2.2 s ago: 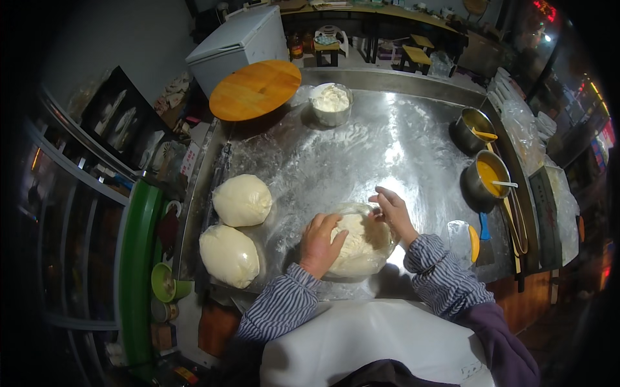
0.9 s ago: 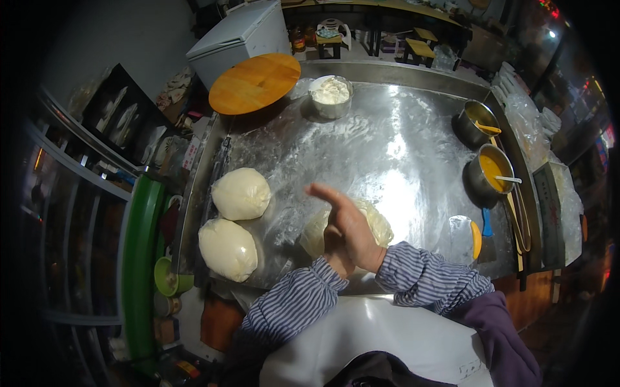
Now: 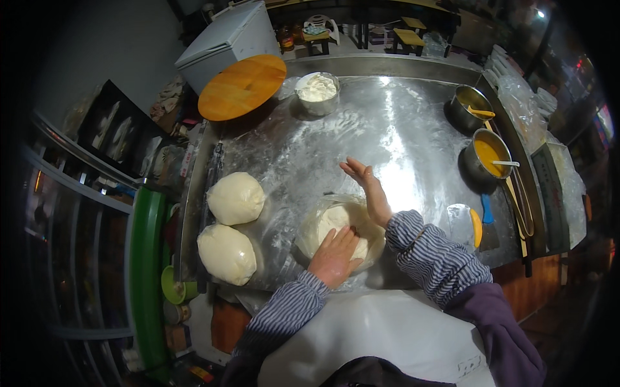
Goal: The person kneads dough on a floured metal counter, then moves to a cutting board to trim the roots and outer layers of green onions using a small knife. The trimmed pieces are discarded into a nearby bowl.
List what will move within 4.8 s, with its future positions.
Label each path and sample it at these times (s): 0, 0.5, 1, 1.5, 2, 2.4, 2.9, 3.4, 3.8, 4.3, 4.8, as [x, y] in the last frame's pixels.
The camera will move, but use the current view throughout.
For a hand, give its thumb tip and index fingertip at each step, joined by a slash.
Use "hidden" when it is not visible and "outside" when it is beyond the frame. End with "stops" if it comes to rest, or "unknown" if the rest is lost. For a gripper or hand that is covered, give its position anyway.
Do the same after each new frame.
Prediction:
left hand: [361, 258]/[356, 235] [340, 265]/[338, 250] [304, 203]/[330, 214] [323, 213]/[341, 206] [335, 214]/[335, 211] [309, 202]/[322, 205] [319, 219]/[340, 204] [302, 217]/[316, 202] [311, 232]/[310, 216] [365, 253]/[356, 230] [338, 220]/[353, 219]
right hand: [367, 166]/[348, 159] [388, 177]/[359, 176] [323, 242]/[313, 211] [326, 212]/[324, 185] [327, 252]/[322, 240] [330, 251]/[318, 235] [317, 226]/[309, 193] [318, 245]/[313, 217] [346, 182]/[336, 175] [388, 208]/[376, 210] [349, 229]/[338, 239]

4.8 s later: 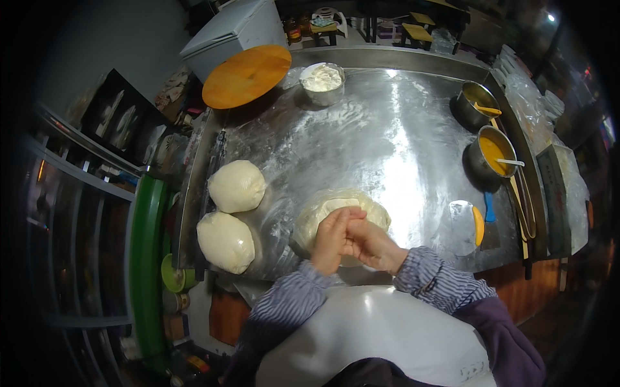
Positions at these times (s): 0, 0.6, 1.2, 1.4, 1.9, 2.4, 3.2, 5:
left hand: [338, 210]/[353, 210] [307, 209]/[322, 197] [344, 238]/[345, 231] [343, 239]/[342, 237] [324, 215]/[341, 213] [332, 198]/[350, 191] [333, 209]/[347, 204] [294, 198]/[330, 191]
right hand: [348, 220]/[337, 230] [323, 240]/[313, 213] [373, 138]/[383, 121] [359, 112]/[372, 98] [379, 100]/[351, 104] [332, 192]/[328, 170] [311, 238]/[300, 192] [305, 238]/[293, 205]

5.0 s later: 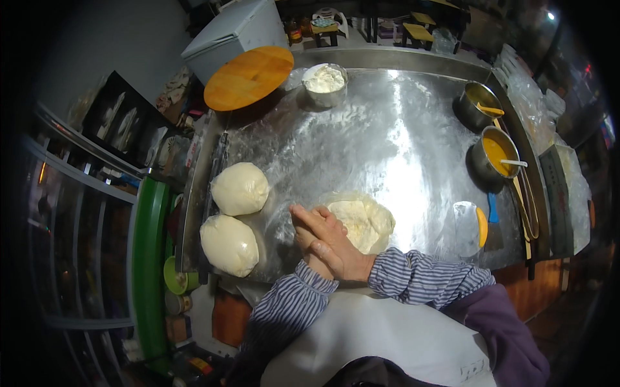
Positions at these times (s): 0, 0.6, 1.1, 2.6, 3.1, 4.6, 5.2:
left hand: [299, 201]/[335, 194] [305, 209]/[331, 198] [282, 218]/[310, 195] [349, 219]/[340, 213] [331, 208]/[313, 199] [303, 224]/[296, 210] [309, 229]/[312, 232]
right hand: [310, 242]/[298, 208] [311, 214]/[300, 186] [331, 213]/[331, 193] [335, 223]/[313, 225] [330, 267]/[327, 224] [388, 210]/[389, 193] [405, 195]/[398, 197]

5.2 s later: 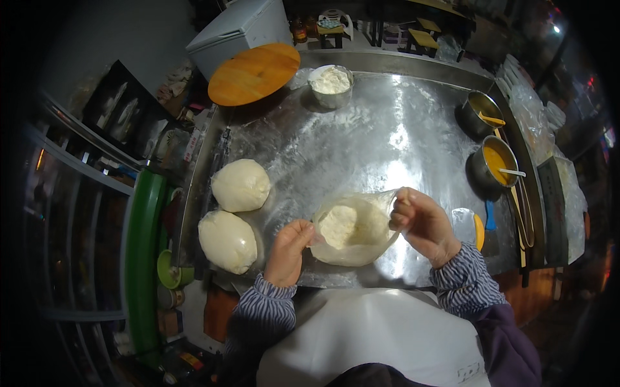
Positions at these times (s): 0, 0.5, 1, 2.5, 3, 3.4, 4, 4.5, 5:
dough in clear plastic bag: [353, 229] [355, 228] [353, 236] [344, 241] [288, 248] [291, 227] [292, 233] stops
left hand: [311, 228]/[314, 231] [362, 239]/[359, 231] [343, 234]/[350, 235] [304, 238]/[310, 239] [244, 244]/[250, 246] [253, 232]/[259, 233] [252, 236]/[265, 237] stops
right hand: [408, 198]/[402, 200] [345, 256]/[349, 240] [382, 246]/[386, 237] [405, 214]/[421, 193] [333, 230]/[328, 201] [389, 225]/[382, 218] [367, 231]/[366, 229] [376, 248]/[377, 245] [383, 239]/[378, 234]

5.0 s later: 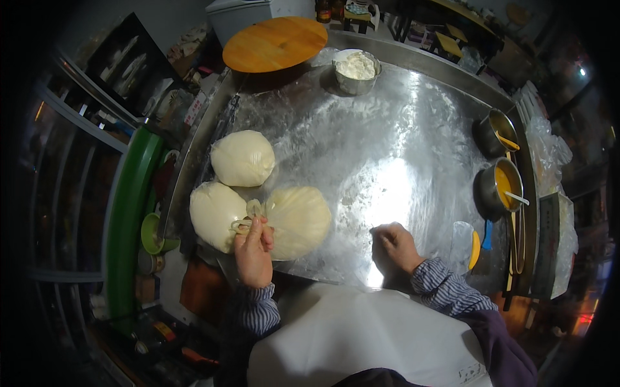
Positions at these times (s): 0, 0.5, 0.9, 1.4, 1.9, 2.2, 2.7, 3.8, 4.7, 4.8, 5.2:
dough in clear plastic bag: [295, 222] [296, 223] [296, 223] [296, 223] [297, 223] [296, 222] [293, 234] [322, 251] [319, 245] [322, 245] [317, 244]
left hand: [254, 217]/[265, 220] [255, 218]/[267, 221] [255, 217]/[268, 220] [255, 214]/[268, 217] [257, 212]/[269, 215] [257, 212]/[269, 216] [269, 206]/[284, 217] [316, 228]/[313, 229] [283, 289]/[284, 292] [280, 289]/[281, 294] [296, 241]/[294, 243]
right hand: [382, 239]/[379, 233] [368, 233]/[369, 232] [376, 245]/[373, 243] [347, 249]/[342, 248] [360, 269]/[355, 249] [351, 257]/[344, 242] [281, 209]/[283, 198] [322, 220]/[313, 222] [361, 198]/[365, 201] [364, 198]/[366, 203] [349, 227]/[333, 209]

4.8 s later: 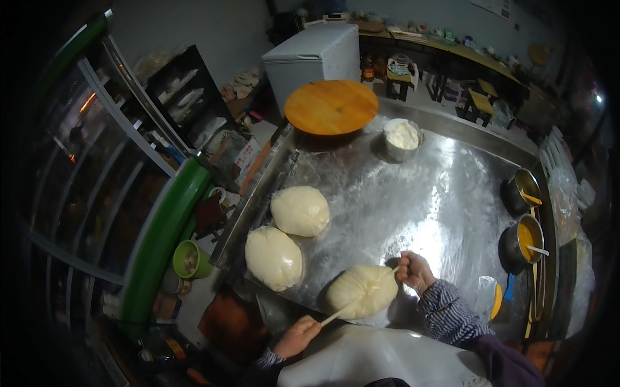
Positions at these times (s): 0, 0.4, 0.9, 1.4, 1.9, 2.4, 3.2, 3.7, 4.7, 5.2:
dough in clear plastic bag: [362, 292] [361, 289] [359, 289] [363, 287] [362, 290] [360, 288] [337, 182] [312, 161] stops
left hand: [320, 327]/[319, 331] [347, 284]/[345, 286] [380, 291]/[379, 281] [368, 282]/[368, 279] [365, 276]/[367, 274] [358, 296]/[359, 291] [314, 192]/[310, 176] [294, 209]/[297, 196] [321, 269]/[333, 270] [277, 329]/[276, 327]
right hand: [403, 254]/[405, 258] [391, 276]/[378, 261] [391, 263]/[388, 266] [395, 296]/[389, 295] [367, 275]/[361, 270] [373, 277]/[371, 268] [359, 200]/[364, 176] [395, 199]/[377, 202] [463, 261]/[456, 273] [407, 282]/[404, 284]

